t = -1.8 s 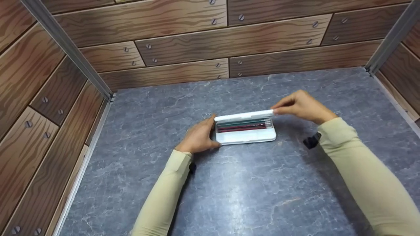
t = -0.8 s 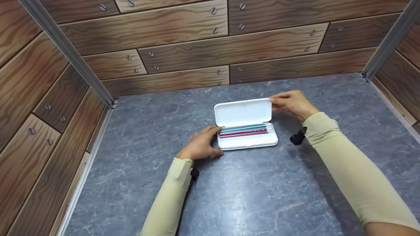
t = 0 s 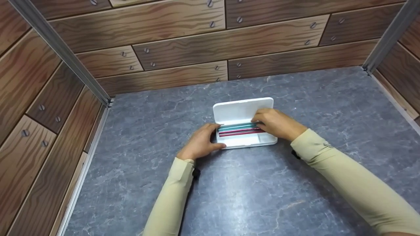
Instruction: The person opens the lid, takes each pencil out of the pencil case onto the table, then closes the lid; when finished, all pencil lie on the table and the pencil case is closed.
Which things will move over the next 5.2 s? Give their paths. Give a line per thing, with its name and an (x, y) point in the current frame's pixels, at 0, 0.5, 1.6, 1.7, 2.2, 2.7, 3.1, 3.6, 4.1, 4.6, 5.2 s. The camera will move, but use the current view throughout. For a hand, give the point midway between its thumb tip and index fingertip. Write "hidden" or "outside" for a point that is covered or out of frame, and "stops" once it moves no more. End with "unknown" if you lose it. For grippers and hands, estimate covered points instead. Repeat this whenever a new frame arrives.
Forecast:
teal pencil: hidden hidden (282, 121) (282, 127) (280, 134) stops
red pencil: (243, 131) (243, 131) (243, 131) (243, 131) (243, 131) (243, 131) (243, 131) (244, 134) (244, 131) (277, 100) (284, 126)
right hand: (259, 128) (260, 129) (287, 130) (286, 134) (283, 140) (280, 129) (259, 130) (257, 135) (258, 133) (284, 112) (288, 133)

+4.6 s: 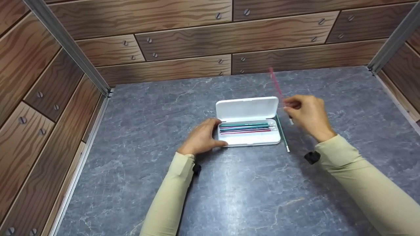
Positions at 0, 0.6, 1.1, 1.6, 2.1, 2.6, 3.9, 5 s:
red pencil: (282, 96) (286, 123) (286, 127) stops
dark blue pencil: hidden hidden hidden hidden hidden hidden (246, 128) (291, 115)
right hand: (287, 109) (290, 130) (288, 132) (287, 133) (285, 125) (262, 126) (259, 133) (295, 121)

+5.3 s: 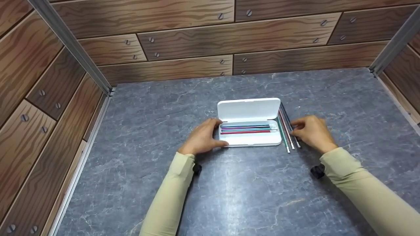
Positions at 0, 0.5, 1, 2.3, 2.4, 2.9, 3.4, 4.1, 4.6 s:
teal pencil: hidden hidden hidden (247, 127) (246, 128) (250, 117) (279, 98) (292, 123) (291, 125)
right hand: (294, 131) (291, 132) (290, 126) (263, 133) (262, 133) (267, 125) (289, 111) (297, 130) (296, 132)

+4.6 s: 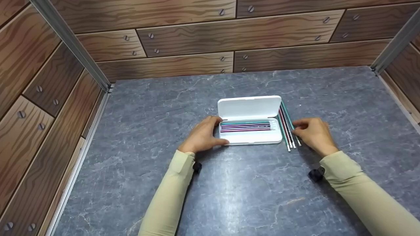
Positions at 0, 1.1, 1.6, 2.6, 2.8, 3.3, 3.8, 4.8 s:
red pencil: hidden hidden hidden (247, 129) (247, 127) (248, 124) (259, 112) (296, 119)
right hand: (296, 130) (293, 126) (265, 127) (264, 128) (264, 129) (263, 130) (273, 123) (301, 128)

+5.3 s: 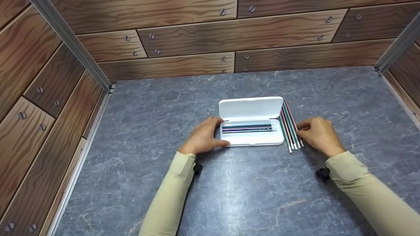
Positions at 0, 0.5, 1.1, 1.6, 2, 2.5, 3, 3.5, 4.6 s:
black pencil: hidden hidden hidden (248, 127) (249, 126) (264, 106) (296, 105) (299, 121) (296, 124)
right hand: (299, 132) (293, 125) (267, 129) (267, 131) (267, 131) (280, 118) (304, 119) (305, 132) (298, 123)

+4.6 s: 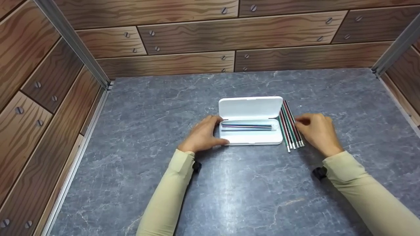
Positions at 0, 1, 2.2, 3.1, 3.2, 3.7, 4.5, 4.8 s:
dark pencil: (249, 126) (247, 127) (296, 102) (298, 123) (298, 123) (296, 124) hidden hidden
right hand: (297, 123) (262, 130) (300, 113) (303, 130) (302, 130) (300, 128) (266, 130) (265, 131)

